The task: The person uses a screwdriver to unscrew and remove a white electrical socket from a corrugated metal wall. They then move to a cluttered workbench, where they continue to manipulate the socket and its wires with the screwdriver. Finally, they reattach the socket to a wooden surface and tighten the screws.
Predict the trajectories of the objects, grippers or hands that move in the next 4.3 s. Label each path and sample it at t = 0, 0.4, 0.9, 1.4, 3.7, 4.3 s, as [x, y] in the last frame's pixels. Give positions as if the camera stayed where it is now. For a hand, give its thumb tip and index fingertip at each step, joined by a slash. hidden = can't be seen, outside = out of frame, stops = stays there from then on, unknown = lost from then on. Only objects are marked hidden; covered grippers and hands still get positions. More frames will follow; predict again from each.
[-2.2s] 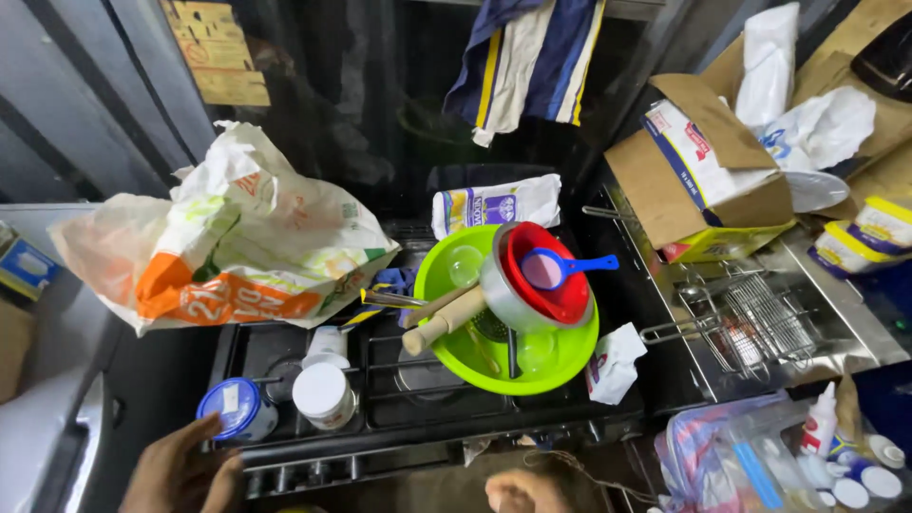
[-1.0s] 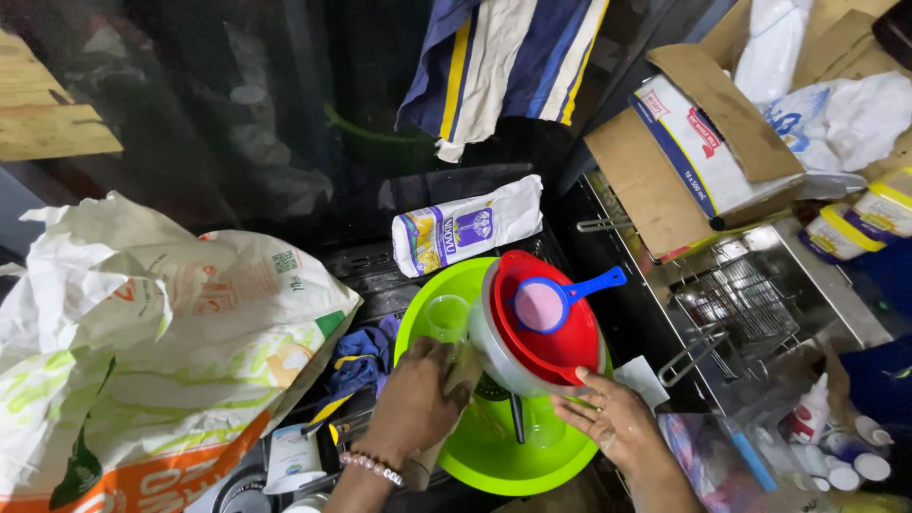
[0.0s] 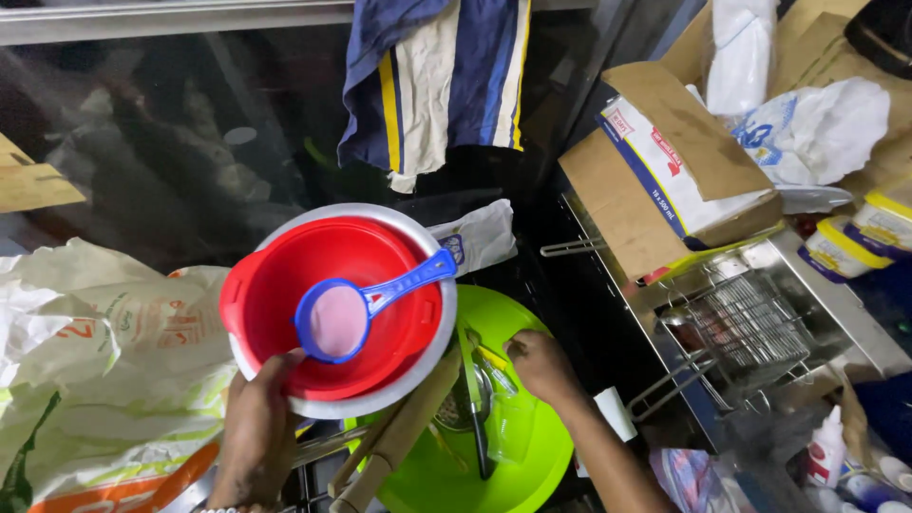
stacked metal pot, red bowl and blue strainer: [342, 309] [314, 339] [410, 336] [430, 356] hidden hidden
left hand: [301, 355]/[300, 334] [282, 390]/[277, 363] [367, 373]/[352, 346] [390, 390]/[372, 365] unknown
right hand: [508, 349]/[505, 355] [492, 376]/[495, 366] [504, 382]/[501, 371] [513, 362]/[513, 362] [389, 115]/[372, 85] unknown

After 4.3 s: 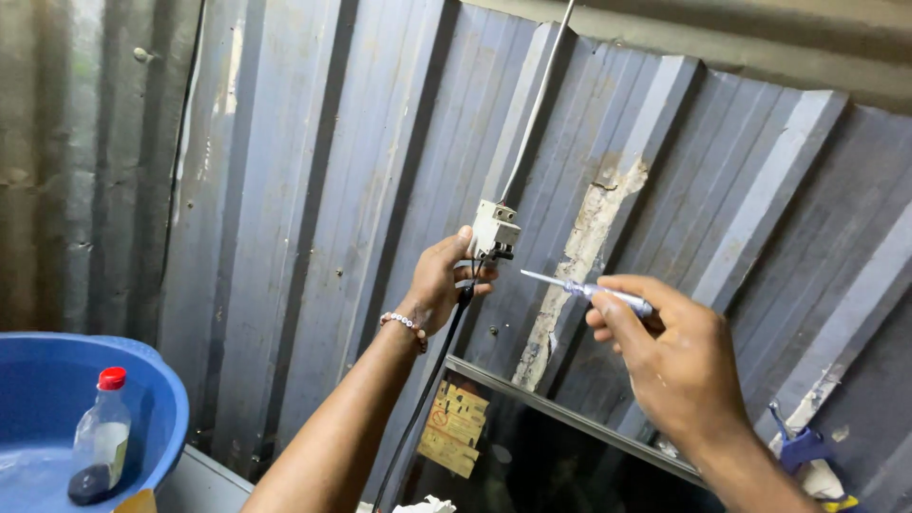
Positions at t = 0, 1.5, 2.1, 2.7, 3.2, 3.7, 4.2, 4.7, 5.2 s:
clear-handled tester screwdriver: [591, 291] [527, 217] [528, 206] [531, 206] [523, 202] [516, 215] [528, 214] [527, 216] [528, 207]
white circuit breaker: [494, 231] [487, 231] [486, 227] [484, 227] [480, 229] [478, 228] [474, 225] stops
left hand: [471, 230]/[485, 245] [466, 226]/[482, 252] [468, 226]/[488, 248] [467, 227]/[486, 249] [461, 225]/[478, 255] [458, 223]/[474, 253] stops
right hand: [603, 298]/[593, 288] [537, 223]/[538, 209] [529, 201]/[551, 221] [535, 205]/[543, 209] [539, 206]/[527, 193] [525, 223]/[524, 212] [533, 223]/[535, 211] [518, 219]/[546, 223] [539, 216]/[532, 209]

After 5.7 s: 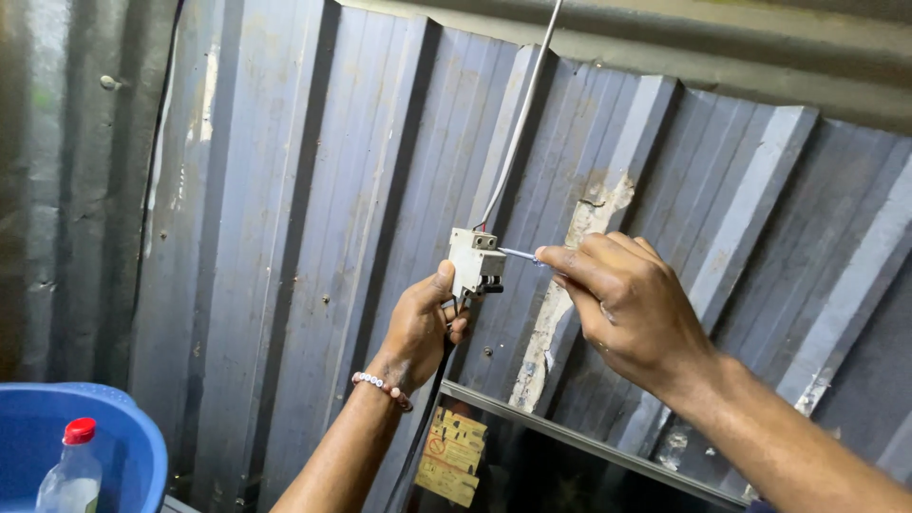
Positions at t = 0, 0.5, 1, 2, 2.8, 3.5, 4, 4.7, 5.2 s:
clear-handled tester screwdriver: [539, 258] [537, 257] [545, 257] [534, 250] [576, 333] [667, 397] [644, 473] outside outside
white circuit breaker: [476, 264] [479, 263] [479, 261] [480, 262] [483, 282] [581, 340] [492, 312] [230, 449] outside
black electrical cable: [425, 413] [430, 410] [428, 408] [428, 405] [458, 428] [566, 401] [468, 370] outside outside
left hand: [451, 257]/[469, 282] [453, 258]/[473, 284] [455, 259]/[473, 284] [454, 260]/[474, 287] [457, 285]/[492, 304] [555, 336]/[574, 363] [461, 315]/[473, 347] [175, 477]/[229, 479] outside
right hand: [557, 276]/[543, 262] [546, 273]/[534, 253] [543, 259]/[533, 251] [527, 255]/[542, 257] [578, 332]/[576, 329] [670, 398]/[666, 389] [649, 472]/[631, 448] outside outside

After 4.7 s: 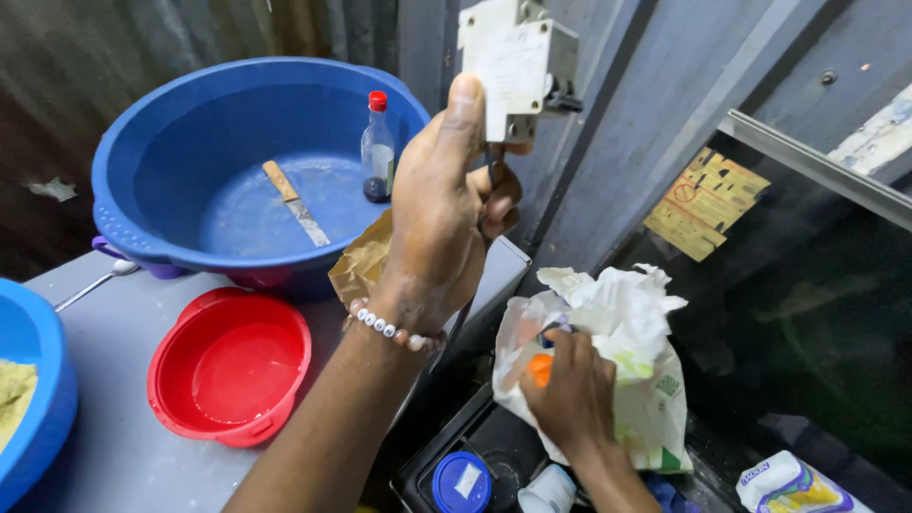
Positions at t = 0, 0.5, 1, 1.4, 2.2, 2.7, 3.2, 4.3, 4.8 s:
clear-handled tester screwdriver: [553, 333] [707, 387] outside outside outside outside outside outside outside
white circuit breaker: [516, 68] [590, 237] [577, 402] outside outside outside outside outside outside
black electrical cable: [459, 321] [579, 430] outside outside outside outside hidden outside outside
white and orange paper flour bag: [598, 363] [624, 369] [594, 366] stops
left hand: [468, 79]/[509, 110] [545, 251]/[607, 269] [521, 445]/[591, 404] outside outside outside outside outside outside
right hand: [527, 376]/[551, 335] [664, 426]/[685, 403] outside outside outside outside outside outside outside

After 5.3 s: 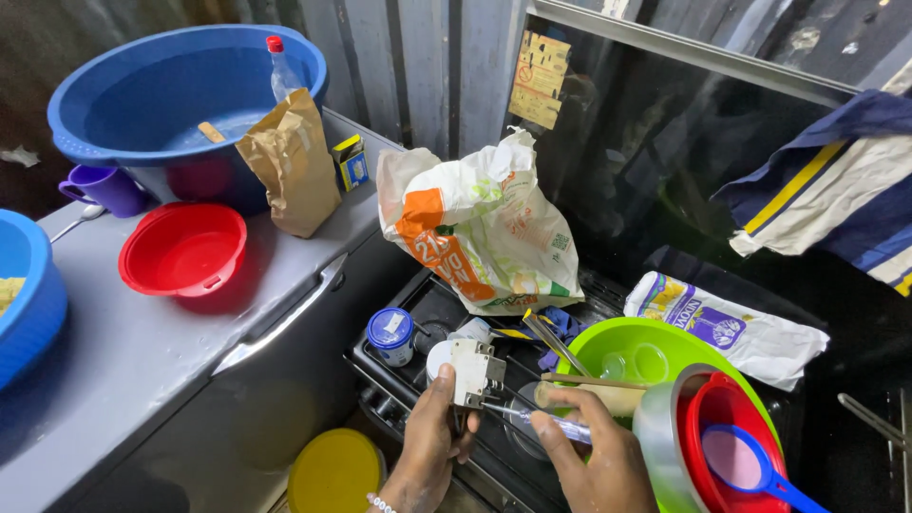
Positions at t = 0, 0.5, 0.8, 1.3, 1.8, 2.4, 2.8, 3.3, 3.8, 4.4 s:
clear-handled tester screwdriver: [539, 420] [534, 422] [546, 421] [552, 408] [476, 385] [442, 332] [419, 294] [486, 349] hidden hidden
white circuit breaker: [475, 372] [482, 379] [485, 375] [453, 360] [356, 367] [306, 303] [286, 283] [345, 353] [356, 378] [353, 393]
black electrical cable: [457, 423] [462, 429] [466, 424] [439, 417] [351, 434] [326, 376] [394, 316] [461, 357] stops
jar with white lid: [440, 361] [440, 361] [440, 361] [440, 361] [440, 361] [440, 361] [440, 361] [440, 361] [439, 362] [476, 366]
left hand: [446, 367]/[472, 389] [451, 373]/[477, 399] [456, 370]/[482, 394] [435, 365]/[460, 384] [344, 377]/[396, 406] [298, 319]/[335, 336] [297, 291]/[315, 286] [360, 366]/[360, 338] [361, 397]/[371, 378] [361, 410]/[371, 390]
right hand: [540, 420]/[542, 414] [543, 432]/[535, 432] [542, 418]/[552, 418] [553, 409]/[547, 400] [452, 401]/[479, 355] [341, 400]/[341, 392] [396, 295]/[406, 317] [465, 340]/[465, 356] [437, 392]/[461, 342] [457, 384]/[505, 350]

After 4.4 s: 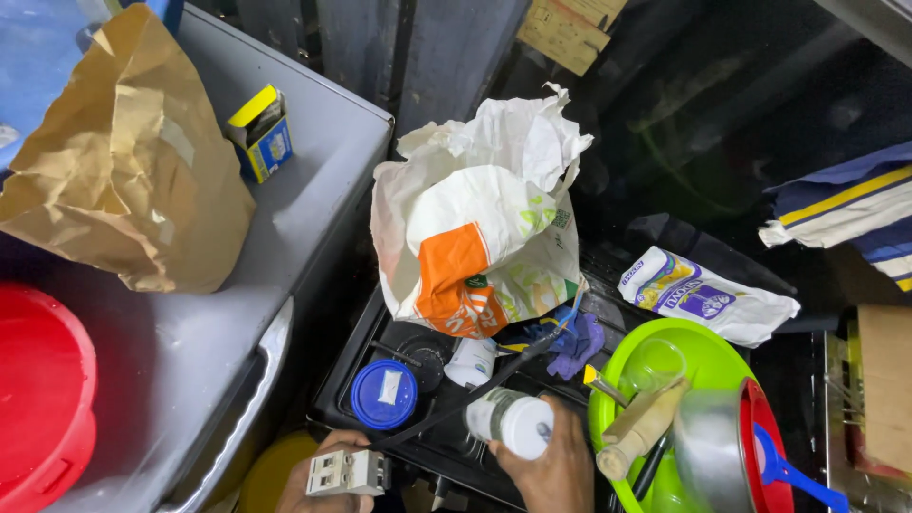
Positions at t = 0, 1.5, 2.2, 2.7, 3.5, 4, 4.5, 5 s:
clear-handled tester screwdriver: hidden hidden [476, 421] [435, 405] [453, 431] [491, 444] outside outside
white circuit breaker: [346, 473] [390, 468] [403, 446] [384, 447] [386, 468] [416, 461] outside outside
black electrical cable: [477, 395] [491, 404] [471, 385] [502, 380] [428, 421] [433, 429] [433, 429] hidden
jar with white lid: [512, 422] [539, 354] [542, 373] [542, 373] [542, 373] [542, 373] [542, 373] hidden
left hand: [364, 494]/[368, 462] [412, 494]/[403, 458] [410, 474]/[413, 451] [385, 467]/[392, 446] [387, 487]/[396, 459] [438, 486]/[433, 456] outside/[569, 486] outside
right hand: [492, 447]/[545, 396] [532, 384]/[575, 344] [491, 428]/[479, 408] [450, 399]/[446, 384] [471, 438]/[464, 422] [483, 451]/[487, 439] outside outside

